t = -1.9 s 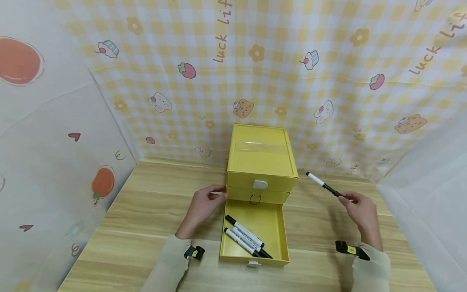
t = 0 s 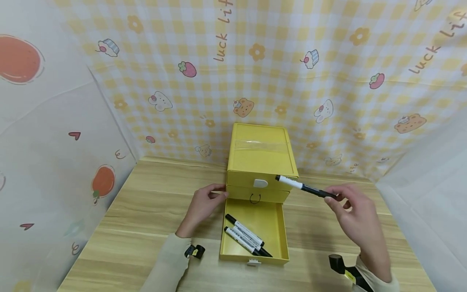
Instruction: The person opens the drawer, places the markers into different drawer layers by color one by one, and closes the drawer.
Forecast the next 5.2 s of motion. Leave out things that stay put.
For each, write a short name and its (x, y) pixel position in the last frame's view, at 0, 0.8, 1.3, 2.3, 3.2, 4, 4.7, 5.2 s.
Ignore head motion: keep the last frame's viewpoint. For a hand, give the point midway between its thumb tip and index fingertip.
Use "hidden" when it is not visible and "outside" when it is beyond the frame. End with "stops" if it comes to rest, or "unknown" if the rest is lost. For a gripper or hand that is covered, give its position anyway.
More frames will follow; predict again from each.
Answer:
black and white marker: (306, 188) (270, 197) (261, 204) (255, 215) (246, 221) stops
right hand: (324, 196) (286, 203) (276, 207) (267, 217) (263, 226) (262, 244) (261, 257) (257, 245)

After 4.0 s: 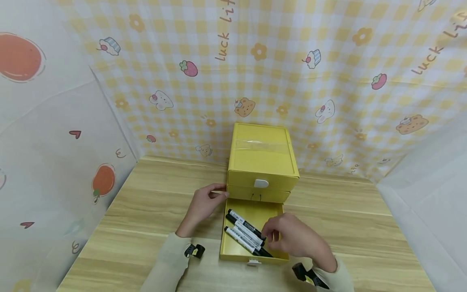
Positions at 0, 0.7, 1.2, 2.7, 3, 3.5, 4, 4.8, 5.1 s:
yellow drawer with white handle: (255, 234) (254, 233) (253, 227) (254, 214) (254, 214) (254, 214) (253, 213) (254, 208) (254, 207)
right hand: (262, 244) (261, 257) (258, 245) (260, 222) (258, 224) (258, 226) (258, 221) (257, 213) (257, 212)

